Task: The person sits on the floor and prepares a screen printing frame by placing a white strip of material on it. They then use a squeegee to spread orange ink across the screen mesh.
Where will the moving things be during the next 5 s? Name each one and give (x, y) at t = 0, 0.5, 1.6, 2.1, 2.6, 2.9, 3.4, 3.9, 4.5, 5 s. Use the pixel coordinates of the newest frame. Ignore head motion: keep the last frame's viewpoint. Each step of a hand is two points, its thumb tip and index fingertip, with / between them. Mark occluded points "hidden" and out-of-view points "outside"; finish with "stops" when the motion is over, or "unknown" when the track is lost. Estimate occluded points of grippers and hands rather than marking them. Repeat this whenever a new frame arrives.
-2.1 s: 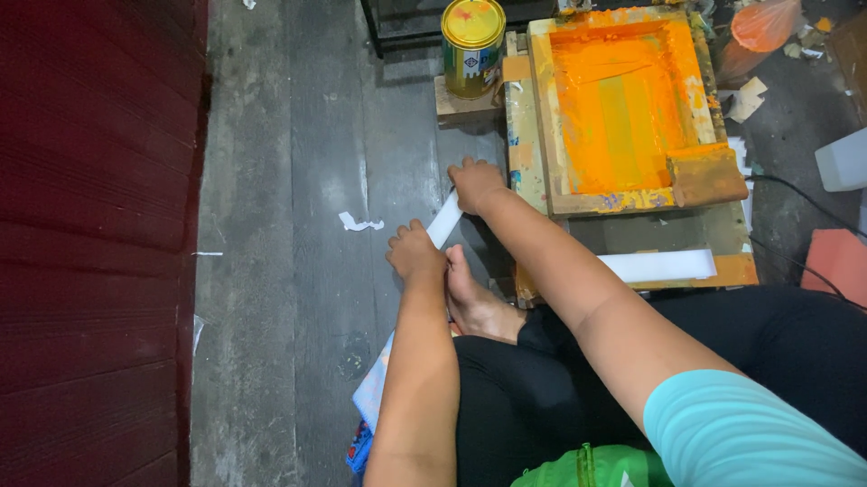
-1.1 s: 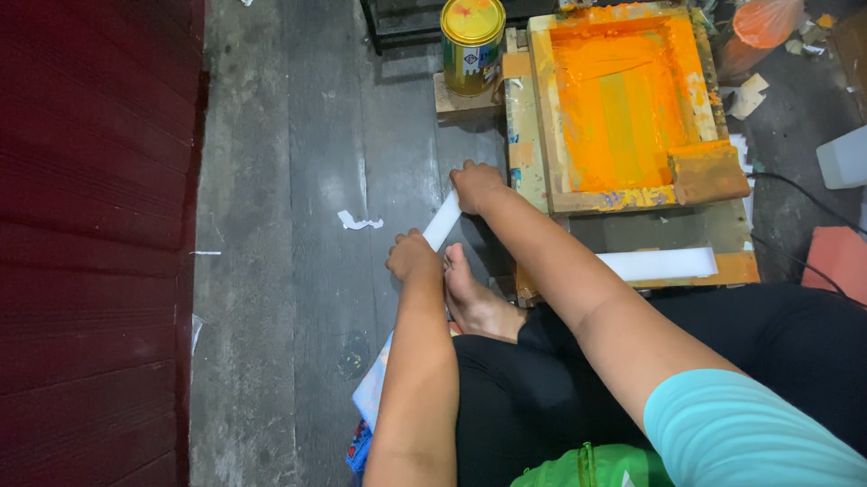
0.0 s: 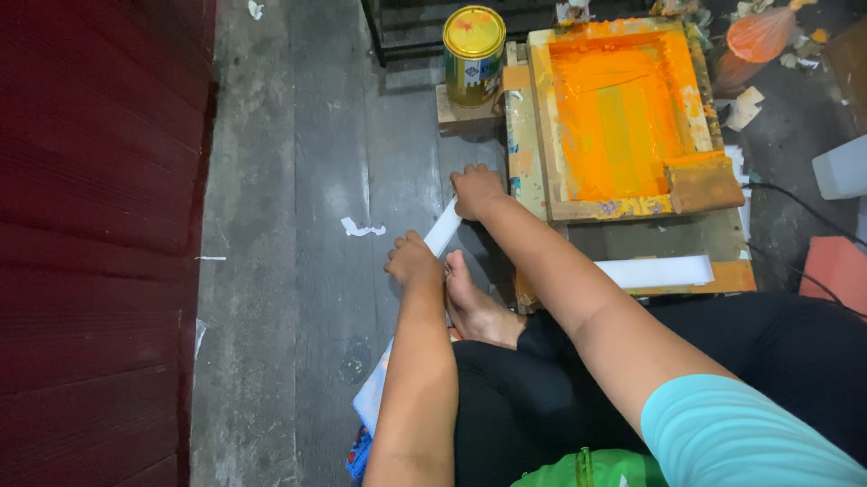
left hand: (430, 270)/(413, 246) (441, 240)/(407, 215) (551, 293)/(540, 242) (534, 274)/(530, 239) (535, 273)/(528, 244) (536, 277)/(529, 246) (538, 283)/(531, 252) (535, 292)/(535, 261) (546, 295)/(546, 268) (546, 294)/(546, 266)
right hand: (462, 202)/(457, 182) (440, 199)/(436, 182) (629, 278)/(626, 231) (627, 270)/(621, 240) (630, 273)/(625, 243) (619, 268)/(614, 238) (629, 274)/(619, 247) (624, 279)/(617, 252) (623, 284)/(619, 260) (631, 284)/(622, 260)

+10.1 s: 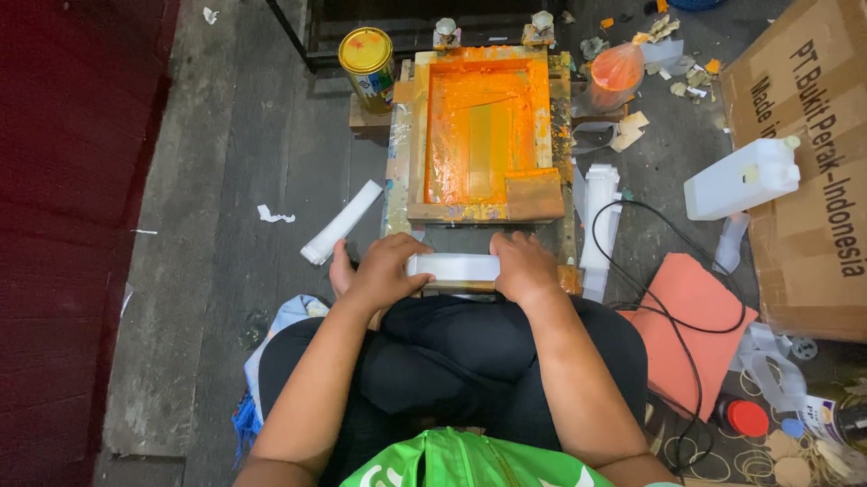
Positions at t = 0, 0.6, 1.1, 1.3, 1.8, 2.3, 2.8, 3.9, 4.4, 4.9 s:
single translucent white strip: (469, 265) (469, 252) (458, 233) (456, 231) (457, 217) (471, 221) (476, 231) (489, 246) (474, 246) (426, 230)
left hand: (429, 276)/(432, 251) (427, 266)/(427, 229) (400, 234)/(394, 212) (397, 232)/(390, 214) (391, 225)/(386, 213) (399, 229)/(396, 216) (407, 235)/(403, 222) (429, 246)/(425, 236) (412, 241)/(408, 226) (364, 228)/(357, 219)
right hand: (498, 280)/(499, 260) (496, 266)/(497, 243) (487, 248)/(482, 220) (485, 245)/(482, 215) (488, 228)/(511, 182) (476, 229)/(472, 225) (461, 233)/(456, 215) (448, 246)/(435, 234) (448, 245)/(437, 230) (469, 230)/(461, 217)

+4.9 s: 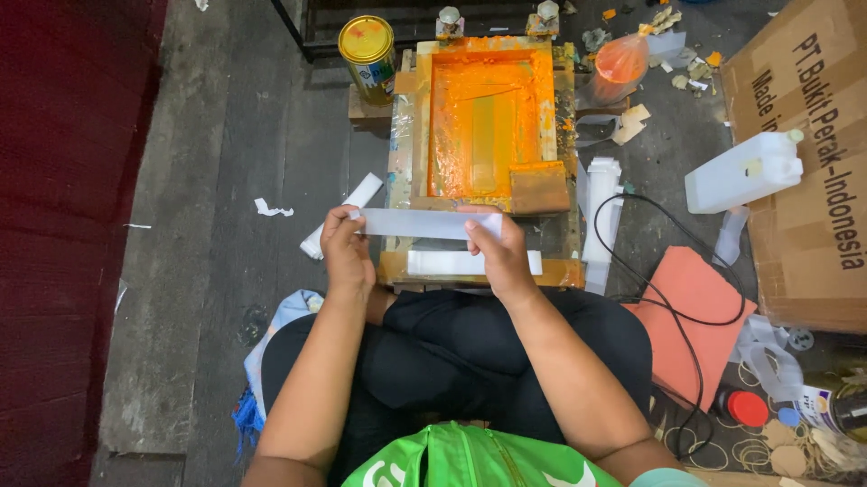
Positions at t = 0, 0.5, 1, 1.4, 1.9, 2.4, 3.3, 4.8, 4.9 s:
single translucent white strip: (427, 223) (419, 219) (420, 216) (411, 215) (421, 240) (413, 244) (412, 229) (457, 212) (457, 212)
left hand: (363, 221)/(355, 212) (353, 216)/(344, 210) (353, 214)/(347, 205) (376, 225)/(393, 194) (430, 238)/(439, 207) (444, 232)/(459, 226) (425, 221)/(431, 220) (396, 211)/(397, 210) (396, 212)/(395, 211)
right hand: (470, 223)/(462, 210) (482, 217)/(470, 203) (486, 215)/(477, 200) (480, 218)/(470, 202) (445, 245)/(431, 226) (444, 253)/(432, 228) (474, 231)/(463, 212) (528, 210)/(523, 196) (528, 208)/(523, 196)

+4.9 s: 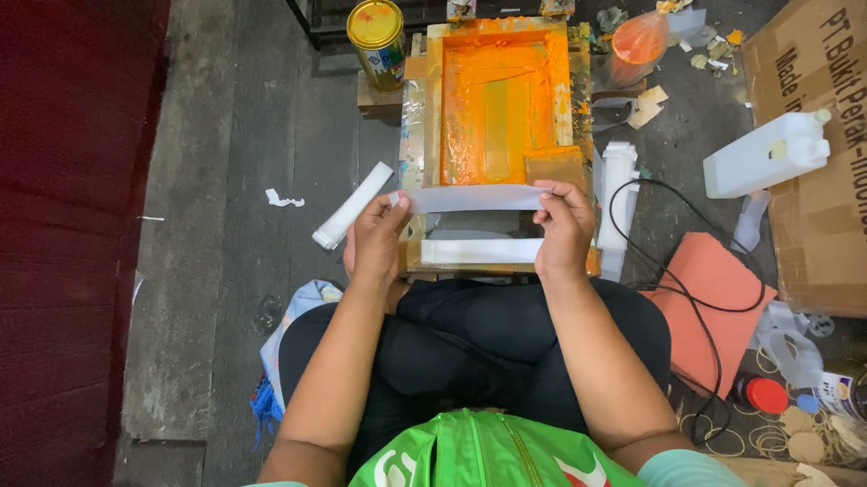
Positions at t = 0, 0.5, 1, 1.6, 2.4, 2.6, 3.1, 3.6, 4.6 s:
single translucent white strip: (470, 198) (477, 192) (473, 197) (479, 197) (496, 208) (516, 223) (534, 233) (534, 234) (501, 233)
left hand: (408, 198)/(407, 197) (407, 204)/(404, 194) (405, 208)/(402, 201) (410, 209)/(409, 191) (426, 211)/(419, 195) (438, 224)/(434, 203) (456, 238)/(458, 221) (454, 236)/(458, 224) (437, 219)/(425, 210)
right hand: (543, 193)/(538, 180) (542, 194)/(538, 191) (547, 197)/(542, 197) (529, 195)/(554, 176) (487, 216)/(488, 217) (469, 226)/(469, 238) (463, 231)/(452, 216) (461, 235)/(451, 219) (470, 228)/(460, 210)

